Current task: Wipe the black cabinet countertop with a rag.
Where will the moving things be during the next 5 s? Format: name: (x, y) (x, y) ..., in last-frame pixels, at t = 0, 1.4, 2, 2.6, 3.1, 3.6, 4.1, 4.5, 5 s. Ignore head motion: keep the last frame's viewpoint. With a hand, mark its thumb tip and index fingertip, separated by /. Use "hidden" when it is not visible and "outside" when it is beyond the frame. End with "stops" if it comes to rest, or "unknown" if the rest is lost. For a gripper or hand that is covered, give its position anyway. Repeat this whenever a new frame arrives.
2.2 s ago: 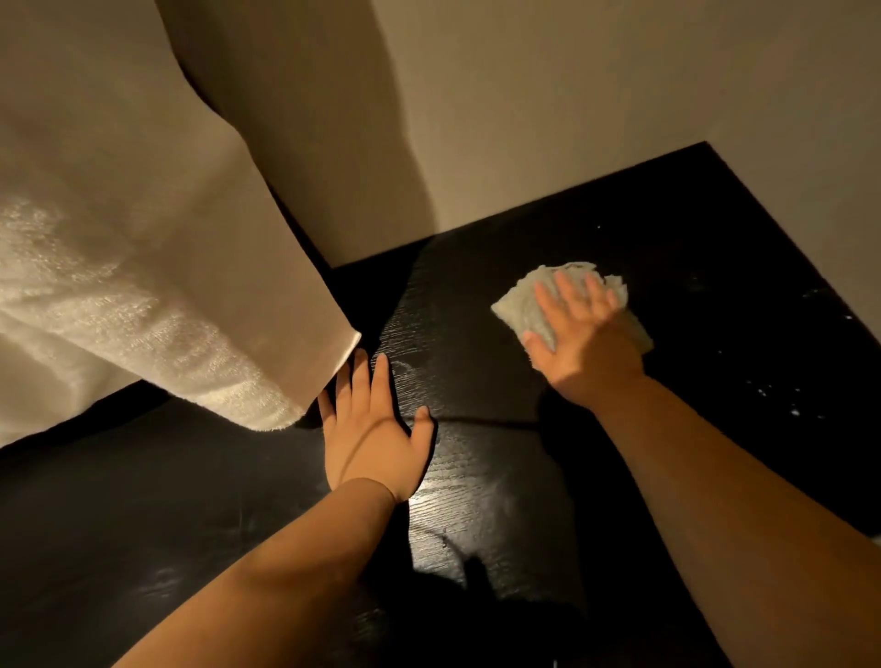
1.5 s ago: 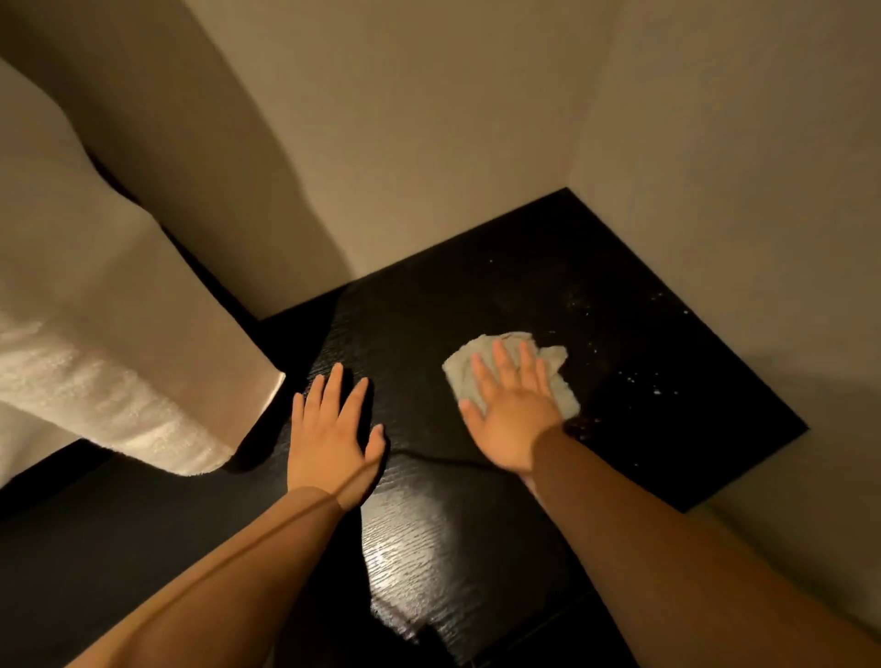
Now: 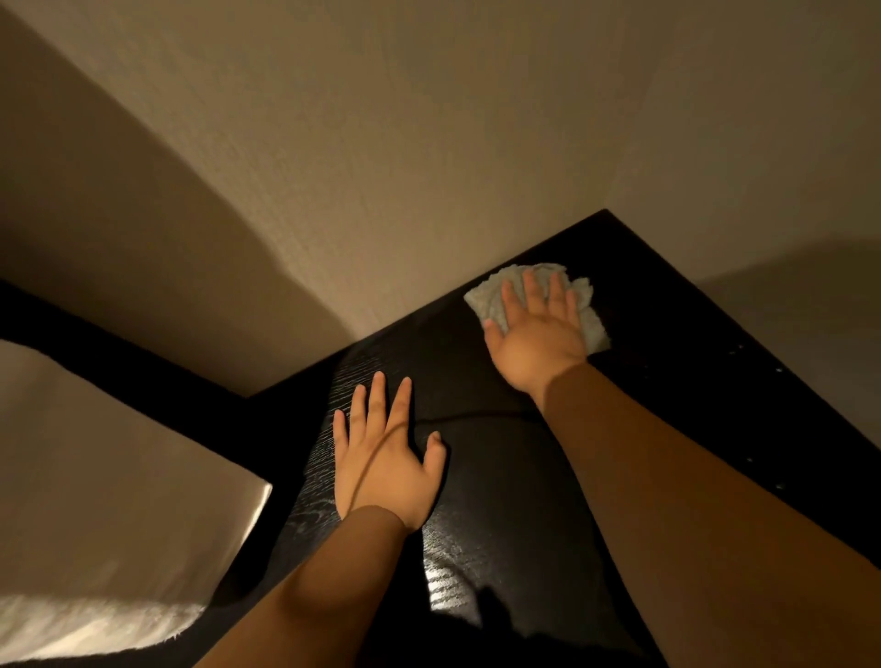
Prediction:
small grey rag: (534, 304) (660, 328) (605, 242) (611, 250) (679, 321) (751, 392) (799, 446) (778, 436) (742, 437)
left hand: (436, 428)/(403, 373) (513, 368)/(495, 314) (514, 370)/(497, 313) (516, 369)/(498, 311) (516, 371)/(495, 316) (508, 366)/(493, 320) (532, 534)/(510, 461) (548, 580)/(521, 496) (558, 582)/(524, 494)
right hand: (489, 321)/(506, 279) (614, 350)/(638, 305) (571, 261)/(591, 222) (574, 272)/(596, 233) (637, 337)/(670, 296) (702, 398)/(745, 356) (740, 448)/(770, 407) (722, 440)/(756, 391) (686, 454)/(710, 399)

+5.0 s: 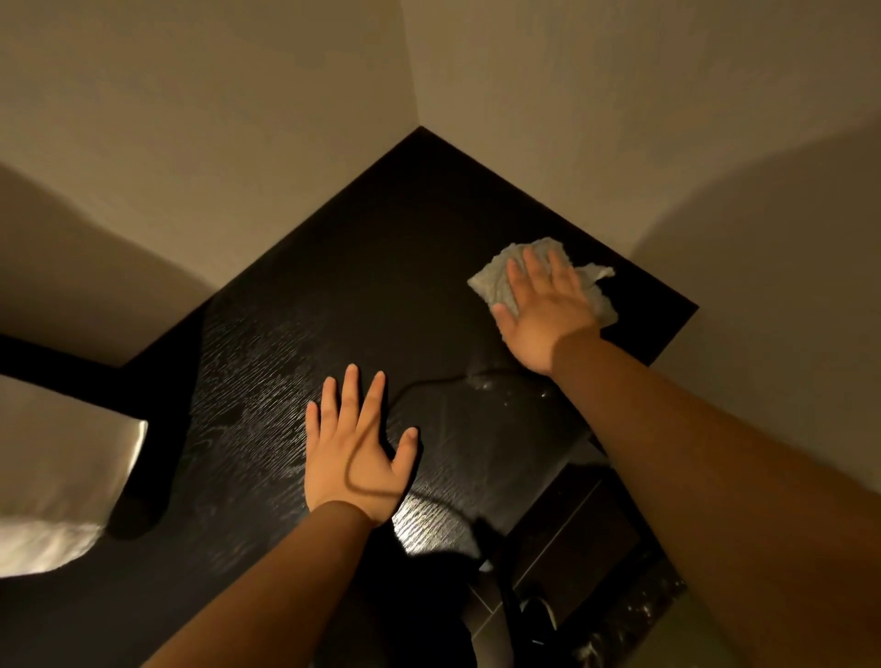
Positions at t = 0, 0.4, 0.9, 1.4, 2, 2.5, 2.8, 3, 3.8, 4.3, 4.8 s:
small grey rag: (537, 281) (520, 317) (517, 332) (530, 355) (552, 375) (615, 318) (606, 344) (639, 308) (566, 413) (509, 497) outside
left hand: (410, 425)/(378, 372) (409, 423)/(376, 372) (409, 427)/(376, 373) (409, 427)/(376, 374) (407, 427)/(377, 374) (459, 435)/(417, 385) (461, 436)/(421, 383) (460, 437)/(421, 384) (460, 439)/(419, 384) (460, 462)/(451, 404) (468, 598)/(488, 528)
right hand: (498, 305)/(514, 261) (490, 353)/(495, 303) (491, 378)/(490, 321) (506, 401)/(506, 344) (528, 424)/(536, 362) (591, 357)/(602, 311) (583, 379)/(593, 327) (628, 329)/(643, 296) (532, 451)/(563, 399) (473, 529)/(495, 475) outside

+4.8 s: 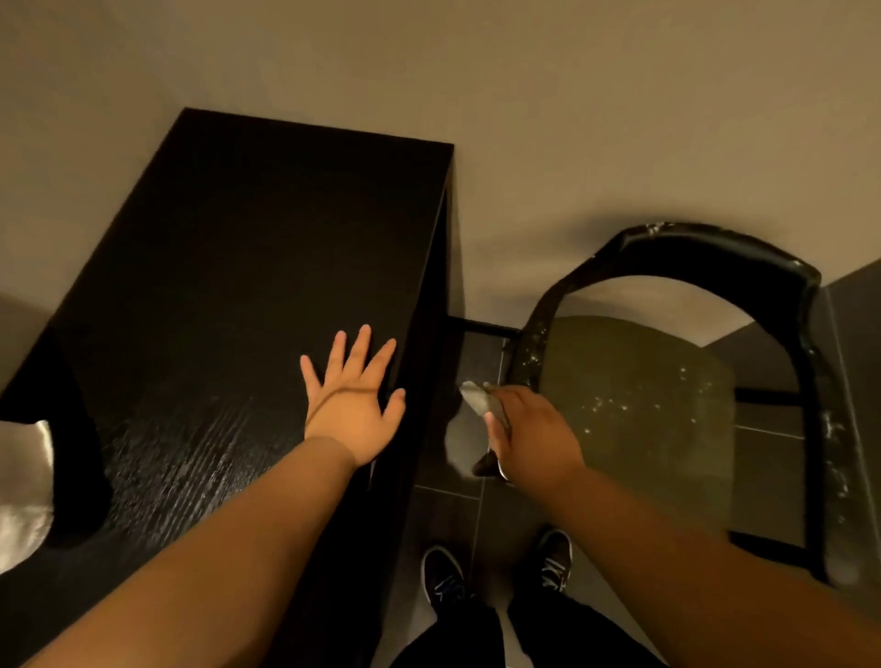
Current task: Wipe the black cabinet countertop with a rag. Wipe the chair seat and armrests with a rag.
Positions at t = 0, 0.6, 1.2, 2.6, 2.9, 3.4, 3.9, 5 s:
small grey rag: (482, 406) (513, 436) (515, 394) (547, 446) (541, 441) (539, 437) (551, 448) (554, 449)
left hand: (400, 387)/(390, 338) (423, 398)/(430, 388) (420, 399)/(424, 385) (544, 429)/(539, 401) (540, 423)/(543, 391) (539, 426)/(541, 407) (541, 424)/(537, 421) (539, 425)/(535, 420)
right hand: (491, 412)/(492, 395) (499, 467)/(511, 431) (504, 412)/(508, 381) (532, 463)/(536, 436) (527, 469)/(529, 433) stops

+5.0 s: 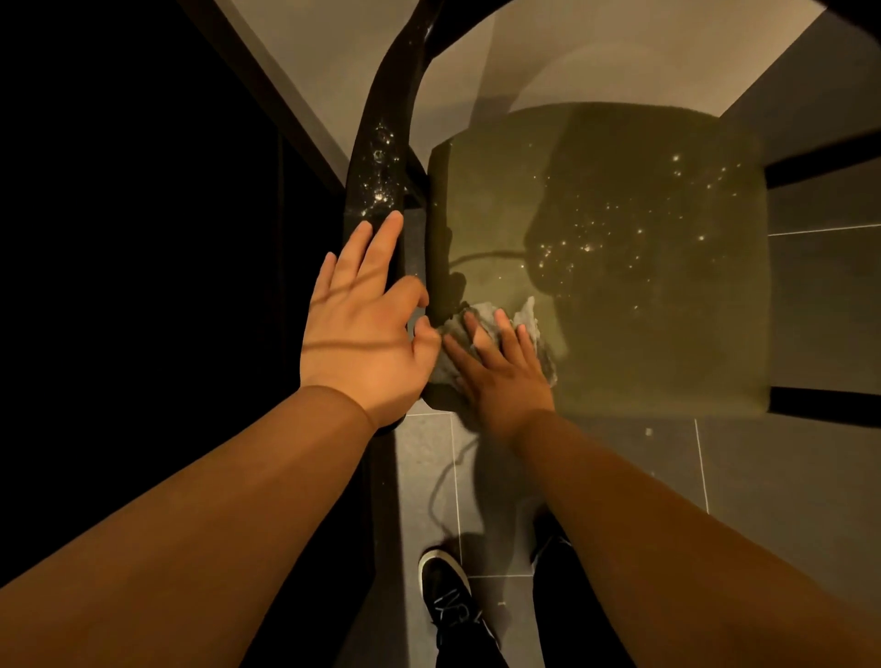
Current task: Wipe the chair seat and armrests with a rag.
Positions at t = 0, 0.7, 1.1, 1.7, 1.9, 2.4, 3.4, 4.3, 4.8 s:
small grey rag: (493, 343) (504, 342) (603, 330) (599, 334) (641, 333) (668, 333) (694, 326) (676, 329) (711, 320)
left hand: (421, 320)/(419, 313) (416, 319)/(417, 315) (495, 338)/(481, 312) (533, 349)/(524, 297) (536, 351)/(527, 299) (533, 350)/(525, 297) (585, 345)/(575, 290) (578, 348)/(571, 294) (579, 348)/(571, 295)
right hand: (460, 383)/(448, 333) (534, 385)/(498, 344) (596, 371)/(585, 324) (585, 363)/(580, 328) (648, 361)/(637, 332) (684, 368)/(667, 333) (691, 350)/(685, 337) (669, 328)/(687, 336) (708, 314)/(721, 334)

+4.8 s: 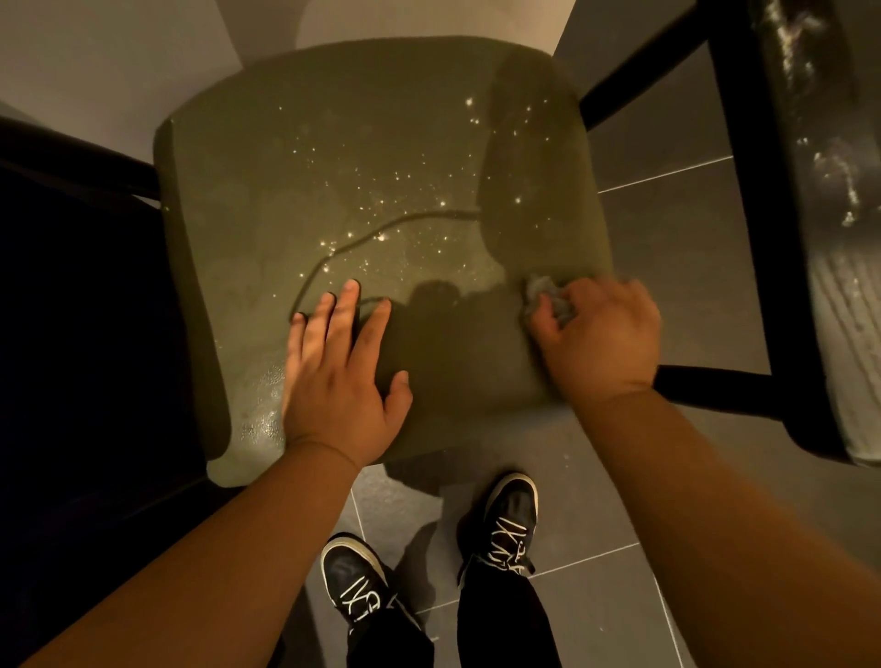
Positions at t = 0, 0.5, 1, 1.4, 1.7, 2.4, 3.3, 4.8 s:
small grey rag: (549, 302) (532, 269) (549, 249) (511, 270) (429, 297) (541, 233) (584, 219) (363, 284)
left hand: (399, 369)/(377, 302) (397, 369)/(375, 301) (395, 369)/(375, 300) (396, 368)/(374, 301) (395, 369)/(374, 302) (395, 368)/(373, 300) (396, 368)/(374, 301) (275, 390)/(227, 353)
right hand: (543, 296)/(565, 317) (533, 262)/(553, 282) (551, 237)/(572, 250) (514, 270)/(537, 283) (429, 305)/(456, 315) (548, 226)/(568, 239) (597, 208)/(618, 218) (369, 273)/(393, 269)

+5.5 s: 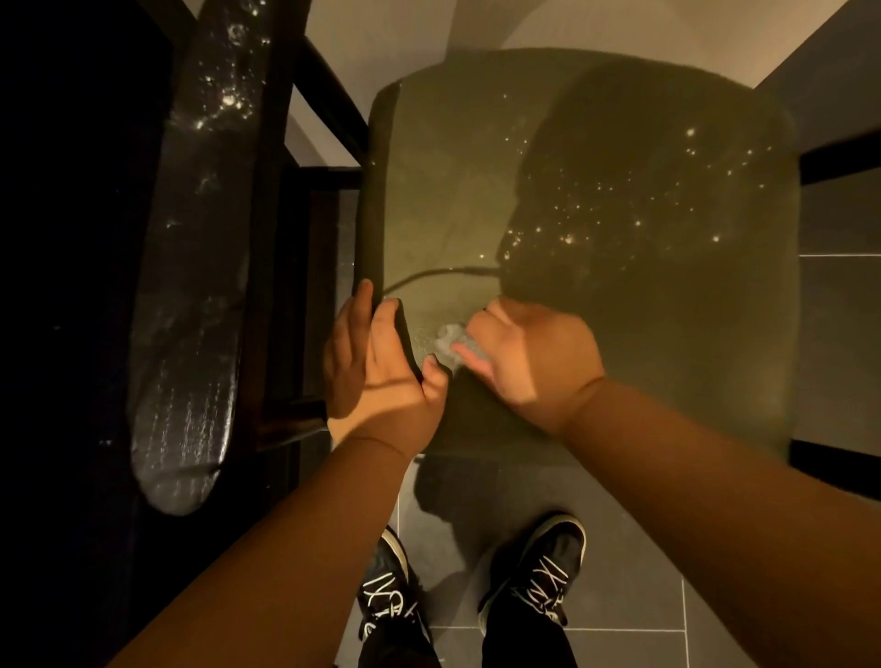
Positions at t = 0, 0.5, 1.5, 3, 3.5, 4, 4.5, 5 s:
small grey rag: (457, 346) (450, 318) (387, 241) (416, 207) (461, 153) (429, 187) (404, 120) (387, 125)
left hand: (422, 363)/(388, 302) (423, 362)/(371, 289) (424, 358)/(336, 291) (427, 359)/(365, 297) (428, 359)/(366, 293) (390, 287)/(323, 253) (386, 243)/(358, 239) (388, 245)/(359, 243)
right hand: (460, 337)/(486, 340) (454, 317)/(477, 315) (394, 241)/(408, 223) (426, 216)/(439, 211) (456, 151)/(481, 150) (422, 177)/(438, 166) (393, 120)/(399, 108) (381, 123)/(386, 123)

